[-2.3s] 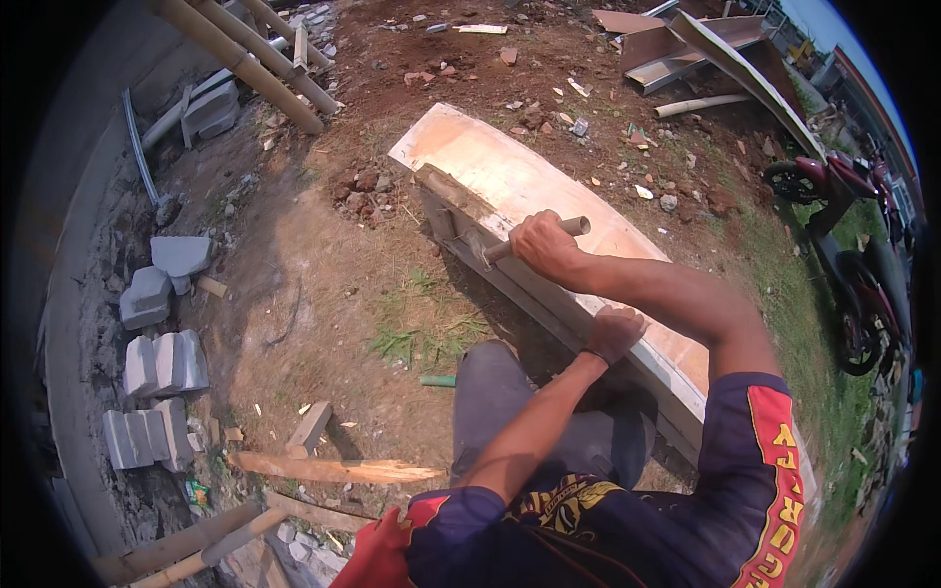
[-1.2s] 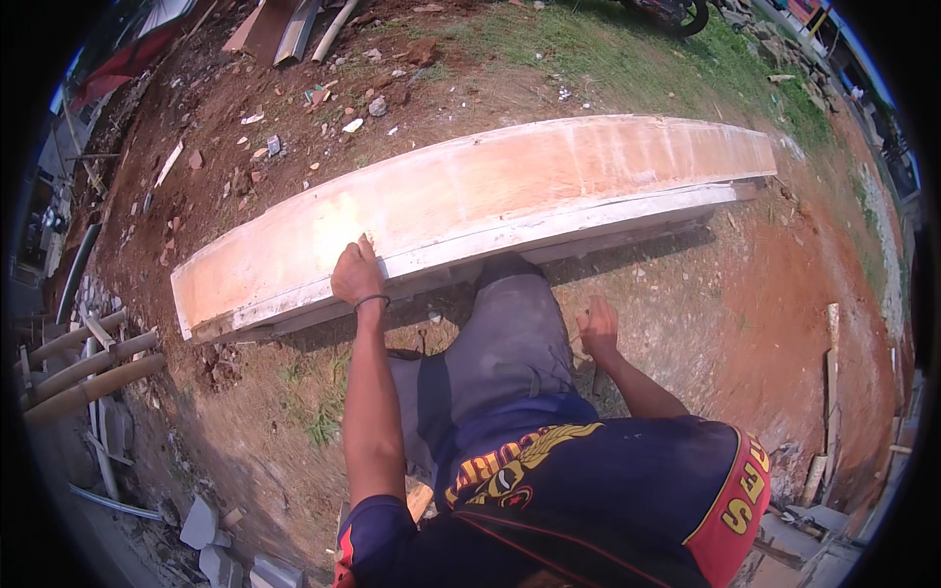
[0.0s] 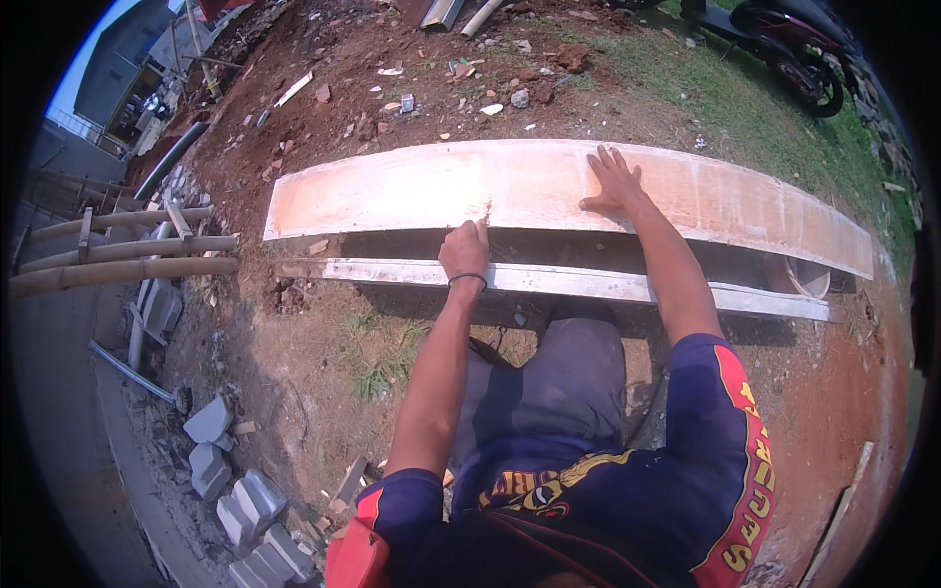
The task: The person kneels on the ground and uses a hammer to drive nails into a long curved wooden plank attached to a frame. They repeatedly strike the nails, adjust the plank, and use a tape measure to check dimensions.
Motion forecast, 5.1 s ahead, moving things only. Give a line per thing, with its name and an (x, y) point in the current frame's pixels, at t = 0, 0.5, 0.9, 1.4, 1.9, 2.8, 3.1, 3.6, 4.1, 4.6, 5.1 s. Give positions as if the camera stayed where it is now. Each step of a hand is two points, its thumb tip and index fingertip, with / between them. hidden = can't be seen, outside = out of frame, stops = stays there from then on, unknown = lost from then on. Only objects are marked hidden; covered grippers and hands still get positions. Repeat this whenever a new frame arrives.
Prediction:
long pale plywood plank: (544, 185) (525, 185) (515, 181) (504, 178) (502, 173) (508, 170) (507, 161) (507, 152) (507, 140) (505, 130) (504, 138)
wooden framed panel: (529, 282) (529, 282) (529, 282) (529, 282) (522, 257) (539, 248) (526, 249) (508, 248) (505, 231) (502, 223) (503, 231)
left hand: (482, 219)/(472, 235) (493, 224)/(486, 235) (492, 229)/(492, 232) (496, 214)/(494, 221) (440, 264)/(472, 285) (463, 230)/(475, 253) (425, 226)/(438, 245) (385, 231)/(409, 245) (391, 205)/(410, 226) (397, 190)/(412, 214) (393, 189)/(411, 214)
right hand: (587, 207)/(595, 156) (592, 210)/(592, 157) (589, 214)/(584, 159) (595, 215)/(569, 184) (602, 204)/(566, 182) (609, 203)/(570, 185) (608, 197)/(567, 176) (608, 188)/(568, 164) (609, 173)/(569, 150) (604, 159)/(566, 137) (604, 168)/(568, 149)

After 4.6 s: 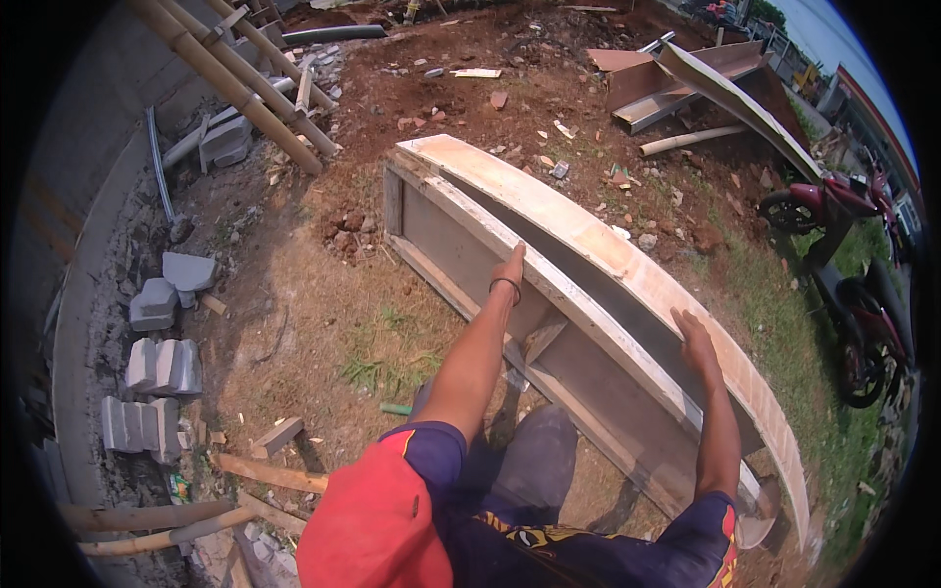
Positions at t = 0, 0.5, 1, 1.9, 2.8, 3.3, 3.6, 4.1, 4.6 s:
long pale plywood plank: (635, 268) (630, 273) (630, 277) (628, 287) (708, 364) (716, 371) (708, 378) (726, 392) (729, 393)
wooden framed panel: (551, 320) (550, 326) (550, 323) (556, 336) (640, 404) (643, 398) (656, 415) (667, 422) (674, 422)
left hand: (523, 245)/(513, 270) (522, 242)/(512, 269) (521, 239)/(515, 268) (508, 227)/(506, 265) (611, 324)/(625, 307) (616, 312)/(627, 304) (617, 312)/(629, 304) (613, 308)/(625, 302) (606, 317)/(623, 306)
right hand: (685, 346)/(674, 310) (681, 353)/(669, 320) (679, 356)/(665, 327) (671, 365)/(658, 336) (650, 347)/(653, 345) (733, 407)/(751, 407) (773, 511)/(762, 516) (776, 495)/(770, 498) (776, 504)/(768, 509)

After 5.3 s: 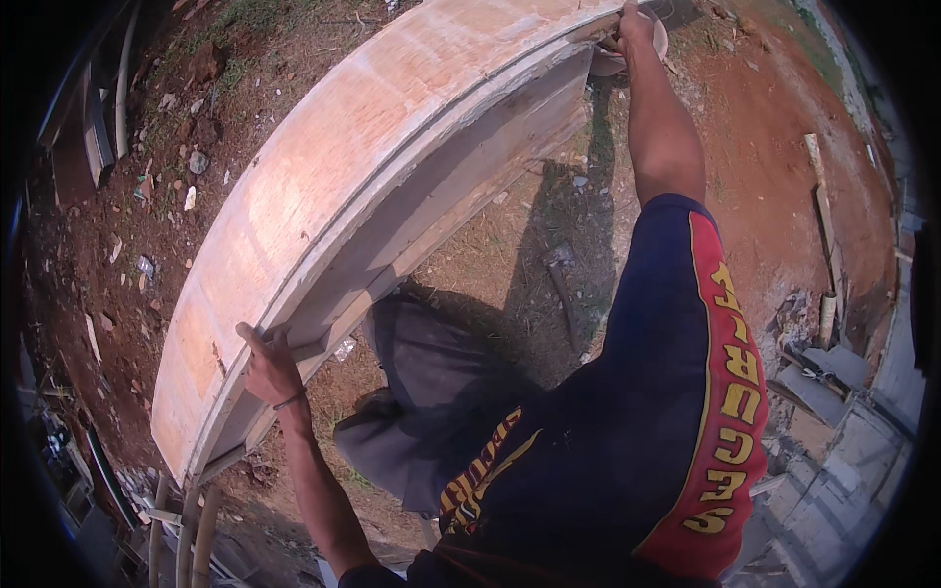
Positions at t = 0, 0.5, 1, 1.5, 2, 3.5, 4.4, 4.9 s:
long pale plywood plank: (331, 147) (233, 274) (221, 297) (226, 296) (189, 406) (199, 357) (193, 323) (191, 335)
wooden framed panel: (382, 220) (308, 327) (274, 362) (284, 351) (237, 443) (218, 462) stops
wooden-handled hatchet: (563, 291) (535, 304) (288, 516) (153, 329) (155, 388) (146, 426) (160, 473) (171, 478)
left hand: (285, 331)/(242, 321) (297, 317)/(248, 313) (294, 318)/(251, 308) (323, 287)/(303, 273) (220, 438)/(193, 439) (159, 358)/(165, 361) (150, 321)/(153, 316) (148, 329)/(147, 324)
right hand: (629, 9)/(624, 21) (562, 278)/(571, 269) (512, 307)/(509, 300) (173, 306)/(172, 275) (198, 292)/(191, 268) (203, 286)/(193, 256) (161, 489)/(158, 478) (169, 481)/(165, 472)

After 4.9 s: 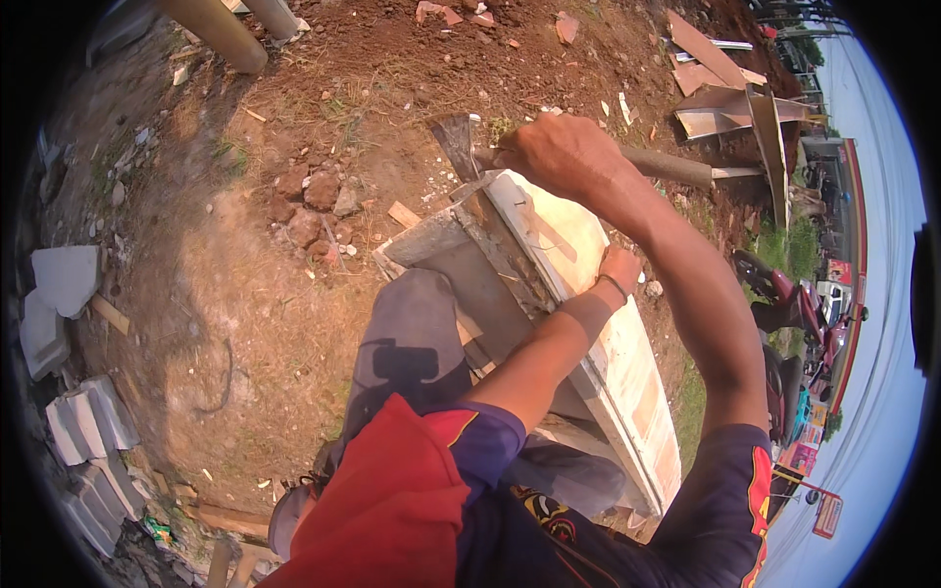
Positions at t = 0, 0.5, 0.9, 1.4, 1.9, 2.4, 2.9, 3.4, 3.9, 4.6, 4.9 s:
long pale plywood plank: (625, 345) (605, 309) (635, 345) (610, 338) (608, 343) (601, 349) (625, 359) (628, 361) (609, 349) (608, 355) (611, 357)
wooden-handled hatchet: (507, 157) (617, 294) (584, 277) (564, 208) (560, 209) (558, 215) (661, 306) (634, 299) stops
small metal nail: hidden hidden hidden hidden hidden hidden hidden hidden (410, 345) (432, 269) (456, 164)
left hand: (639, 260)/(639, 255) (621, 275)/(615, 274) (621, 271)/(615, 277) (620, 272)/(613, 277) (617, 274)/(610, 279) (615, 274)/(607, 279) (614, 264)/(606, 268) (574, 288)/(563, 304) (430, 336)/(434, 340) (461, 265)/(453, 256) (492, 172)/(486, 174)
right hand: (510, 152)/(525, 151) (617, 284)/(602, 291) (585, 257)/(569, 268) (578, 229)/(601, 222) (567, 227)/(590, 224) (569, 231)/(590, 229) (643, 317)/(650, 323) (623, 316)/(630, 318) stops

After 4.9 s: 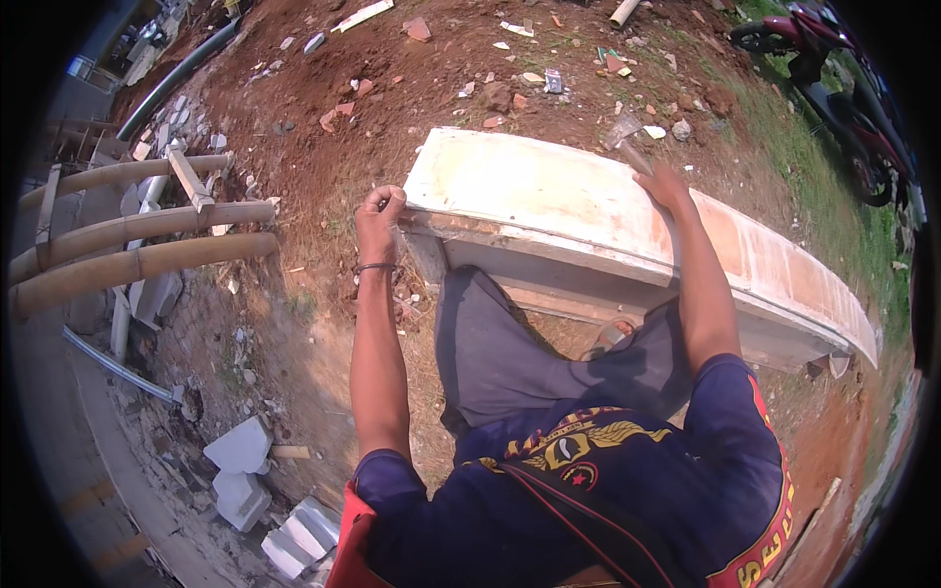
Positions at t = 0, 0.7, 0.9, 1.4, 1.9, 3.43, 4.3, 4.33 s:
long pale plywood plank: (647, 223) (645, 223) (645, 221) (644, 218) (640, 208) (678, 219) (655, 208) (656, 209)
wooden-handled hatchet: (635, 156) (634, 155) (634, 155) (630, 155) (442, 147) (592, 135) (452, 159) (449, 158)
small metal nail: (394, 203) (406, 196) (407, 194) (411, 194) (414, 194) (405, 192) stops
left hand: (401, 192)/(402, 195) (408, 191)/(409, 192) (410, 192)/(411, 193) (415, 195)/(413, 197) (416, 193)/(411, 202) (550, 128)/(548, 136) (558, 145)/(558, 152) (558, 145)/(558, 152)
right hand: (636, 177)/(651, 173) (635, 177)/(650, 174) (636, 178)/(651, 175) (635, 177)/(648, 171) (461, 165)/(456, 140) (590, 161)/(608, 156) (523, 238)/(505, 192) (516, 235)/(499, 189)

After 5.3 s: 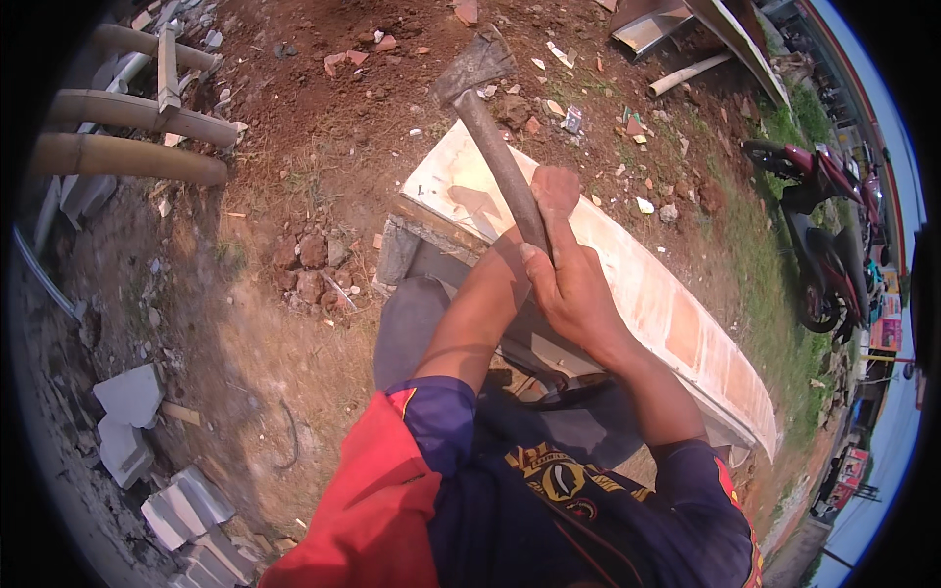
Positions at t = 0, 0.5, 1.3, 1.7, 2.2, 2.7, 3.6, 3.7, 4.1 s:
long pale plywood plank: (640, 287) (630, 283) (644, 294) (649, 293) (659, 312) (696, 335) (695, 336) (696, 342) (726, 371)
wooden-handled hatchet: (497, 154) (487, 166) (468, 208) (483, 173) (647, 244) (672, 443) (744, 427) (745, 407) (729, 404)
left hand: (566, 187)/(564, 191) (569, 184)/(568, 189) (567, 185)/(562, 191) (566, 186)/(559, 191) (566, 178)/(548, 174) (571, 176)/(550, 165) (560, 172)/(543, 161) (553, 169)/(535, 159) (690, 277)/(680, 264)
right hand: (529, 257)/(532, 200) (529, 262)/(530, 207) (521, 275)/(515, 217) (532, 265)/(530, 217) (637, 337)/(645, 312) (650, 452)/(647, 453) (734, 430)/(739, 432) (736, 416)/(743, 413) (724, 414)/(734, 403)

